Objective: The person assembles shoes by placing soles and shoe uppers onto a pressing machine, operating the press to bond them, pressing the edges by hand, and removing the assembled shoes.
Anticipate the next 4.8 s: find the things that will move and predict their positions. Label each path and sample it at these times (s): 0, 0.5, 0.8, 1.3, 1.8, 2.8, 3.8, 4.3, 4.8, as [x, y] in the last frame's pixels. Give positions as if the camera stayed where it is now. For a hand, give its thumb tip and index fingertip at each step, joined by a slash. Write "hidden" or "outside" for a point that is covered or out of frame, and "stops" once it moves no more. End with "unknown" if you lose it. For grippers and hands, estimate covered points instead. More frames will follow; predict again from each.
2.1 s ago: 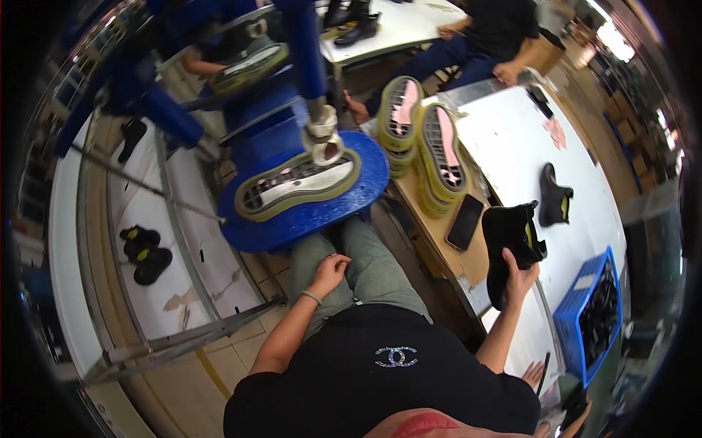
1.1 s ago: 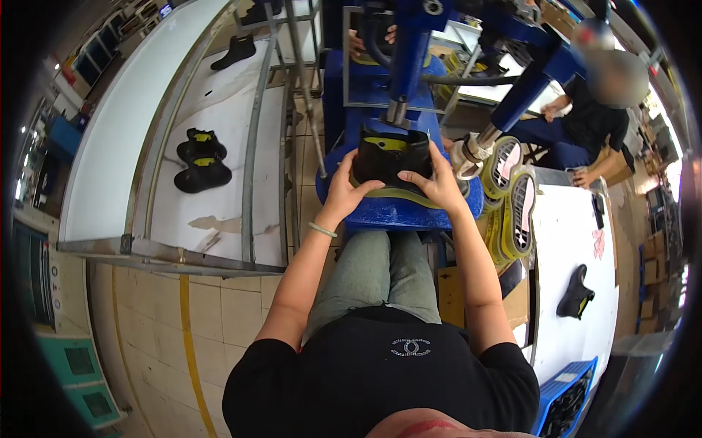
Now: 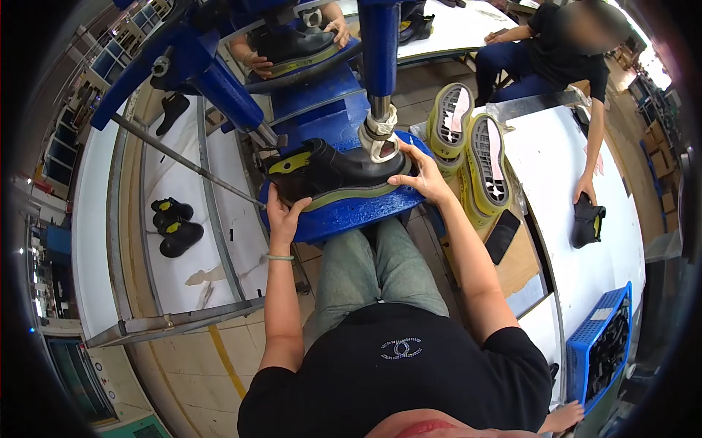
black boot upper: [335, 170] [331, 171] [331, 168] [344, 180] [345, 165] [346, 157] [344, 161] stops
thin silver marking pen: hidden hidden hidden [428, 209] [379, 210] [373, 219] [417, 218] [437, 223] [427, 213]
olive rubber sole with white insert: [346, 194] [345, 195] [339, 195] [343, 213] [359, 198] [357, 197] [366, 170] stops
left hand: [309, 197]/[289, 176] [309, 198]/[293, 176] [305, 190]/[275, 163] [319, 218]/[307, 198] [314, 228]/[303, 200] [337, 236]/[302, 205] [319, 251]/[286, 213] [295, 244]/[279, 225] [296, 233]/[281, 217]
right hand: [391, 183]/[394, 149] [391, 185]/[396, 143] [388, 195]/[405, 152] [412, 216]/[417, 183] [372, 215]/[383, 180] [372, 221]/[373, 182] [413, 239]/[430, 180] [437, 247]/[440, 191] [429, 232]/[409, 218]

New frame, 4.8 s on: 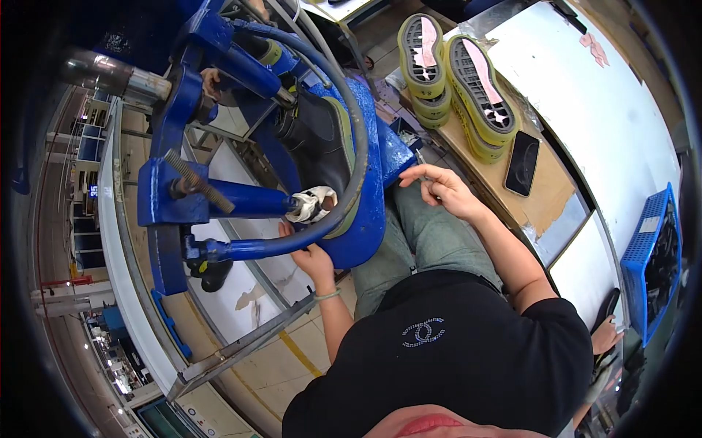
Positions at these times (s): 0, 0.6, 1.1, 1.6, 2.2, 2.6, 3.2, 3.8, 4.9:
black boot upper: [318, 148] [319, 141] [319, 140] [317, 143] [320, 152] [333, 173] [312, 165] [322, 156] [316, 177]
thin silver marking pen: [423, 171] [409, 128] [382, 113] [382, 123] [368, 170] [388, 180] [394, 177] [395, 178] [348, 136]
blue swivelling press platform with clamp frame: [342, 175] [340, 170] [340, 169] [339, 170] [339, 179] [352, 187] [326, 185] [341, 173] [335, 185]
olive rubber sole with white insert: [347, 148] [348, 161] [346, 161] [345, 163] [348, 146] [364, 208] [319, 186] [330, 178] [345, 173]
left hand: [303, 234]/[283, 224] [268, 182]/[263, 172] [263, 192]/[266, 181] [266, 195]/[270, 190] [307, 236]/[301, 226] [383, 231]/[379, 217] [271, 219]/[248, 214] [258, 140]/[250, 133] [333, 276]/[325, 259]
right hand: [434, 191]/[405, 183] [414, 129]/[411, 126] [391, 119]/[386, 115] [385, 132]/[382, 127] [369, 172]/[360, 167] [402, 187]/[390, 181] [408, 185]/[395, 178] [408, 187]/[397, 179] [357, 142]/[351, 137]

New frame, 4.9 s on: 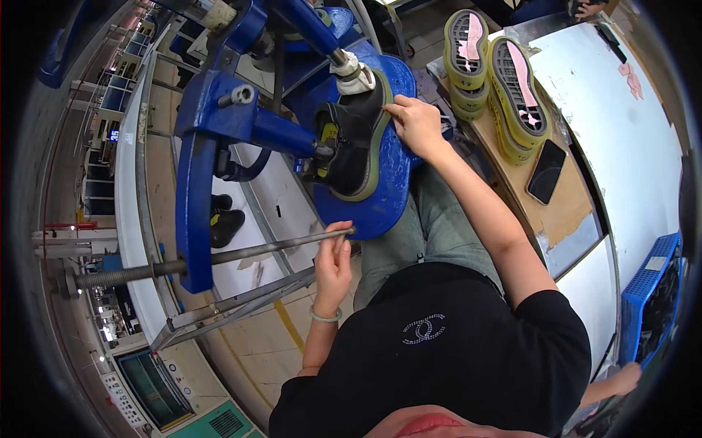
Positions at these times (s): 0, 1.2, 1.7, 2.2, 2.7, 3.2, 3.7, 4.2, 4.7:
black boot upper: [351, 137] [352, 144] [347, 141] [321, 148] [235, 183] [198, 184] [203, 181] [209, 178] [209, 178]
thin silver marking pen: [386, 108] [374, 197] [398, 220] [389, 191] [401, 193] [413, 195] [426, 198] [499, 199] [435, 216]
olive rubber sole with white insert: [376, 145] [381, 136] [367, 133] [367, 133] [367, 133] [367, 133] [367, 133] [375, 139] [365, 132]
left hand: [348, 242]/[343, 224] [296, 199]/[299, 187] [360, 188]/[324, 143] [313, 161]/[309, 153] [218, 204]/[219, 197] [185, 171]/[181, 173] [295, 201]/[290, 185] [370, 226]/[362, 200] [280, 214]/[276, 200]
right hand: [394, 115]/[388, 110] [381, 210]/[374, 196] [391, 201]/[384, 187] [395, 186]/[387, 182] [405, 179]/[397, 175] [408, 171]/[400, 168] [441, 182]/[424, 166] [486, 187]/[481, 178] [432, 220]/[431, 200]

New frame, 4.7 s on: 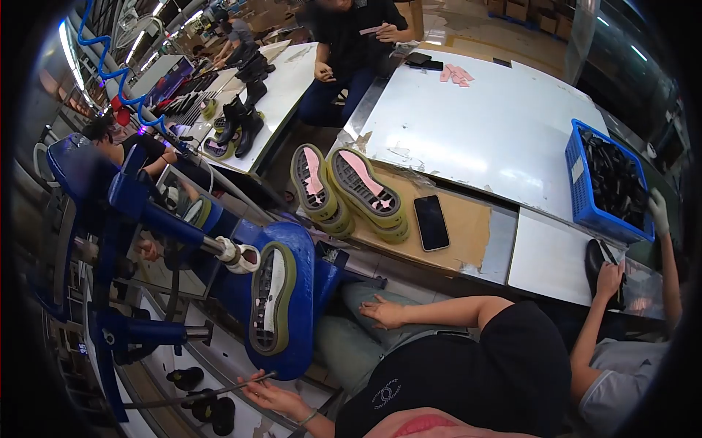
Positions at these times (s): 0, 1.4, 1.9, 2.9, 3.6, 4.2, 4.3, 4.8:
left hand: [249, 383]/[240, 375] [227, 355]/[211, 354] [228, 355]/[213, 354] [229, 357]/[217, 353] stops

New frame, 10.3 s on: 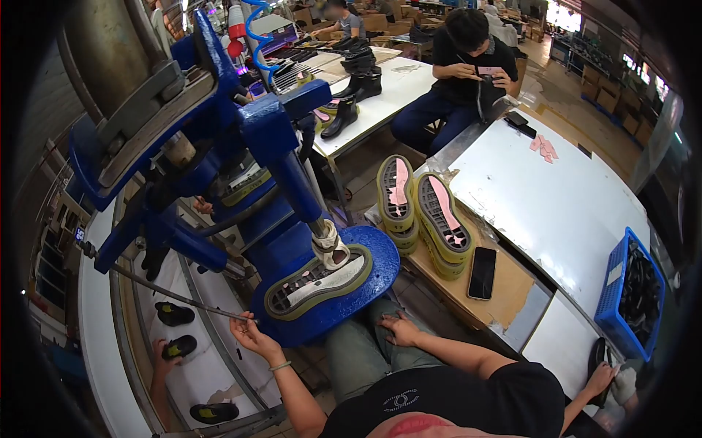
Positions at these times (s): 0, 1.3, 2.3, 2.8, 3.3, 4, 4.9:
black boot upper: [489, 96] [489, 96] [490, 181] [505, 194] [375, 308] [282, 291] [301, 282]
olive rubber sole with white insert: [318, 283] [326, 281] [294, 304] [273, 324] [266, 352] [266, 352] [301, 313]
left hand: [248, 321]/[235, 313] [247, 322]/[237, 313] [244, 315]/[228, 310] [242, 323]/[227, 317] [237, 333]/[219, 332] [285, 314]/[253, 297] [291, 306]/[267, 290]
right hand: [387, 339]/[378, 323] [406, 355]/[395, 352] [481, 169]/[491, 175] [506, 188]/[501, 192] [385, 328]/[375, 282] [279, 299]/[272, 277] [355, 282]/[345, 248]

